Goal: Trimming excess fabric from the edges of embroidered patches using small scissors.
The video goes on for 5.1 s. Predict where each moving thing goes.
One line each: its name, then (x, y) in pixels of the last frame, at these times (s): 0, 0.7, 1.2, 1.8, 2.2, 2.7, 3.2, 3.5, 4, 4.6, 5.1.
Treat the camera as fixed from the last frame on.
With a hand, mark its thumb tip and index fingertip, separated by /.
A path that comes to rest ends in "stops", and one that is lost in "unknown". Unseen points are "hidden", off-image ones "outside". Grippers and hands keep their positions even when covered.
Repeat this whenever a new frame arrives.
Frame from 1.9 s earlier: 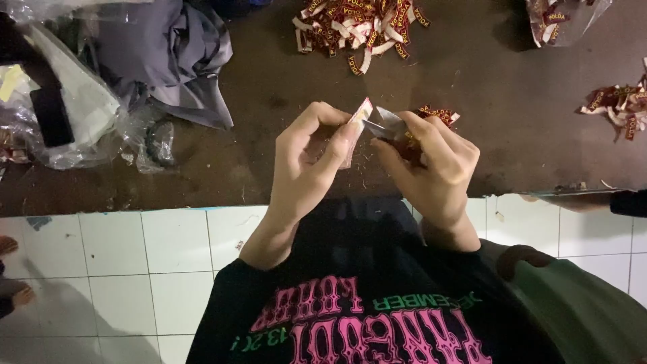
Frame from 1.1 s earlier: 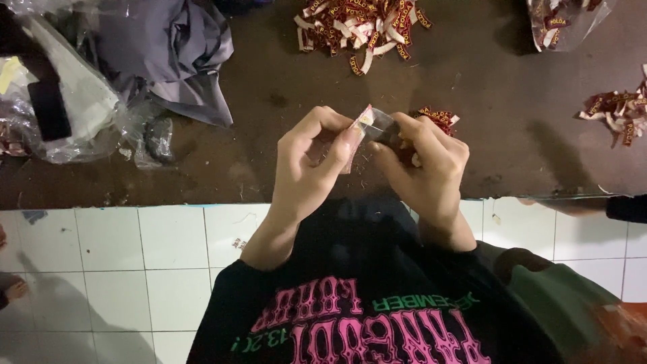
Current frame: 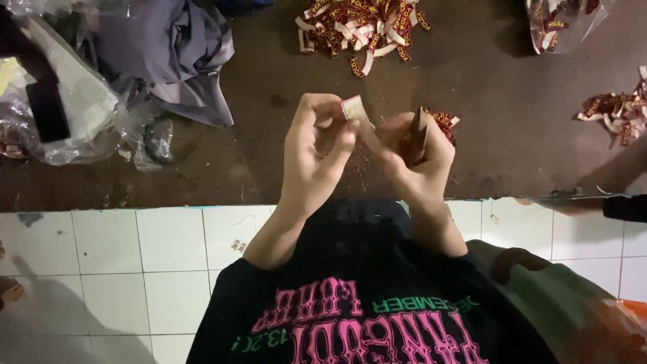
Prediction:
small metal thread snips: (418, 132) (405, 138) (414, 138) (461, 93) (443, 133) (431, 124) (409, 109) (387, 92) (412, 108) (406, 150) (380, 135)
curved POLDA embroidered patch: (353, 111) (358, 121) (358, 126) (421, 79) (431, 133) hidden hidden hidden hidden hidden hidden
curved POLDA embroidered patch: hidden hidden hidden hidden hidden hidden (353, 102) (361, 99) (360, 122) (349, 118) (350, 122)
left hand: (355, 125)/(348, 113) (348, 147)/(353, 123) (331, 119)/(357, 134) (323, 95)/(342, 100) (315, 123)/(330, 125) (344, 158)/(355, 159) (332, 147)/(334, 143) (351, 129)/(344, 104) (353, 127)/(354, 122) (335, 131)/(342, 121) (339, 135)/(346, 127)
right hand: (371, 146)/(381, 127) (383, 131)/(389, 130) (382, 137)/(388, 148) (440, 93)/(438, 95) (435, 137)/(448, 138) (370, 112)/(381, 103) (343, 113)/(348, 106) (332, 104)/(345, 108) (371, 123)/(375, 115) (376, 156)/(396, 134) (367, 145)/(378, 132)

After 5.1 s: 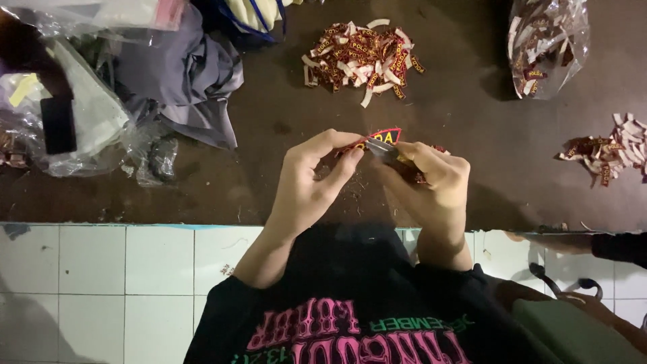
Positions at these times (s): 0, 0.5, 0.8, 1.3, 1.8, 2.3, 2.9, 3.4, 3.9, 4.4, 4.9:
small metal thread snips: (392, 156) (393, 156) (397, 159) (395, 156) (398, 150) (396, 153) (430, 138) (396, 156) (396, 151) (396, 145) (388, 151)
curved POLDA embroidered patch: (370, 141) (367, 145) (360, 143) (357, 143) (360, 143) (369, 137) (377, 126) (382, 124) (385, 127) (381, 116) (381, 119)
left hand: (359, 152)/(365, 146) (357, 153)/(368, 146) (352, 146)/(367, 138) (349, 145)/(363, 140) (348, 146)/(365, 141) (345, 144)/(371, 132) (349, 138)/(363, 127) (344, 133)/(361, 122) (350, 137)/(364, 137) (347, 133)/(358, 130) (350, 134)/(361, 135)
right hand: (380, 165)/(391, 153) (380, 169)/(393, 151) (389, 173)/(397, 158) (382, 171)/(393, 153) (381, 160)/(388, 150) (378, 163)/(400, 148) (403, 134)/(420, 117) (378, 158)/(392, 140) (381, 154)/(397, 148) (378, 157)/(389, 141) (376, 164)/(384, 143)

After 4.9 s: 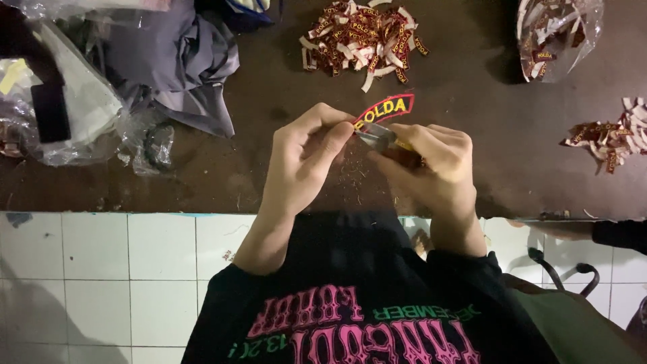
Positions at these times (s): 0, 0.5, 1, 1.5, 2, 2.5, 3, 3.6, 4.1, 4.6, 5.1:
small metal thread snips: (389, 142) (394, 141) (392, 144) (417, 178) (393, 162) (390, 142) (397, 158) (386, 154) (465, 120) (414, 147) (401, 147)
curved POLDA embroidered patch: (382, 109) (384, 110) (388, 109) (392, 110) (400, 113) (382, 100) (382, 107) (382, 106) (390, 124) (381, 116) (377, 123)
left hand: (348, 125)/(361, 126) (347, 123)/(356, 126) (350, 128)/(359, 125) (356, 128)/(362, 122) (370, 141)/(370, 131) (360, 132)/(358, 133) (351, 127)/(352, 123) (353, 130)/(356, 132) (361, 143)/(363, 136) (353, 131)/(359, 120) (356, 131)/(363, 123)
right hand: (376, 155)/(385, 134) (384, 153)/(390, 141) (384, 148)/(395, 142) (382, 174)/(395, 168) (373, 127)/(382, 135) (373, 122)/(370, 134) (366, 173)/(382, 145) (366, 163)/(374, 143) (415, 110)/(418, 112) (396, 149)/(415, 135) (387, 150)/(406, 143)

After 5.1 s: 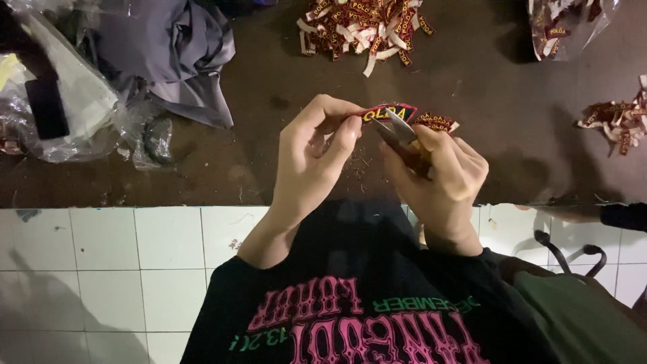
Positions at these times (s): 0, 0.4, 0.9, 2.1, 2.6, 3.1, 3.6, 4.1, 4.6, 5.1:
small metal thread snips: (404, 138) (420, 130) (392, 139) (396, 131) (414, 163) (408, 151) (440, 109) (418, 157) (399, 145) (421, 157)
curved POLDA embroidered patch: (379, 113) (380, 118) (382, 114) (376, 127) (378, 124) (377, 130) (361, 119) (372, 123) (367, 116) (360, 119)
left hand: (357, 123)/(363, 114) (355, 127)/(367, 116) (356, 129)/(362, 117) (353, 136)/(363, 131) (361, 141)/(370, 130) (369, 145)/(371, 137) (344, 126)/(352, 115) (358, 130)/(362, 123) (359, 131)/(362, 121) (344, 126)/(350, 120)
right hand: (390, 140)/(410, 133) (424, 138)/(401, 131) (374, 144)/(396, 136) (385, 142)/(388, 140) (387, 118)/(386, 123) (395, 115)/(385, 140) (416, 120)/(440, 105) (377, 146)/(388, 122) (375, 123)/(370, 123) (387, 149)/(393, 163)

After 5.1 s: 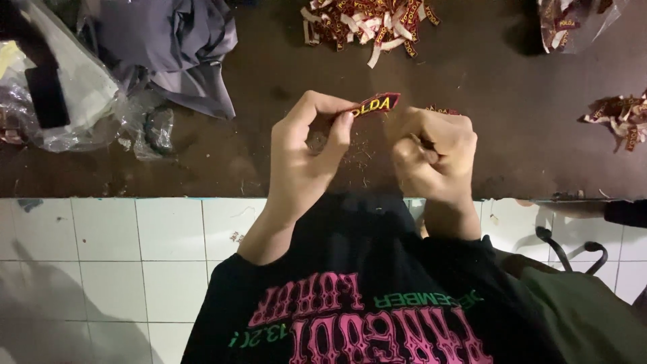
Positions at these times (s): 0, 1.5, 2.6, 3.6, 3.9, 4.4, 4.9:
small metal thread snips: (427, 148) (390, 125) (396, 133) (392, 141) (386, 132) (387, 132) (396, 134)
curved POLDA embroidered patch: (364, 107) (370, 110) (373, 109) (365, 125) (369, 113) stops
left hand: (348, 115)/(354, 109) (351, 122)/(362, 115) (353, 121)/(361, 116) (350, 125)/(352, 133) (349, 128)/(356, 123) stops
right hand: (391, 139)/(397, 154) (379, 137)/(393, 122) (379, 140)/(399, 133) (382, 125)/(390, 132) (370, 140)/(381, 121) (375, 143)/(383, 116) (378, 140)/(384, 124)

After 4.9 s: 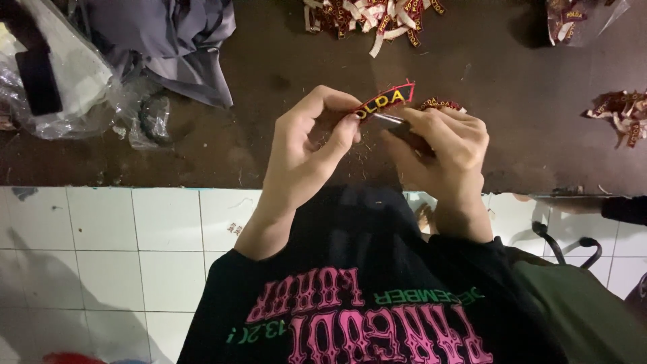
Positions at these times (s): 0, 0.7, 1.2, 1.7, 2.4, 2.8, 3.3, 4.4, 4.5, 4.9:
small metal thread snips: (402, 126) (439, 117) (442, 142) (423, 137) (403, 119) (417, 122) (411, 123) (398, 123) (398, 124) (432, 131)
curved POLDA embroidered patch: (378, 102) (372, 112) (368, 109) (389, 115) (364, 111) (362, 105) (366, 110) (362, 109) stops
left hand: (355, 118)/(364, 110) (372, 121)/(371, 113) (373, 114)/(380, 108) (383, 123)/(388, 118) (366, 116)/(373, 113) (361, 112)/(363, 107) (366, 119)/(365, 112) (362, 118)/(364, 117) (362, 116)/(364, 116) (364, 118)/(370, 107)
right hand: (383, 133)/(390, 115) (394, 113)/(401, 117) (413, 108)/(443, 124) (407, 108)/(409, 115) (386, 116)/(399, 117) (393, 128)/(420, 125) (390, 125)/(419, 127) (382, 123)/(404, 127) (379, 123)/(393, 119) (402, 142)/(421, 117)

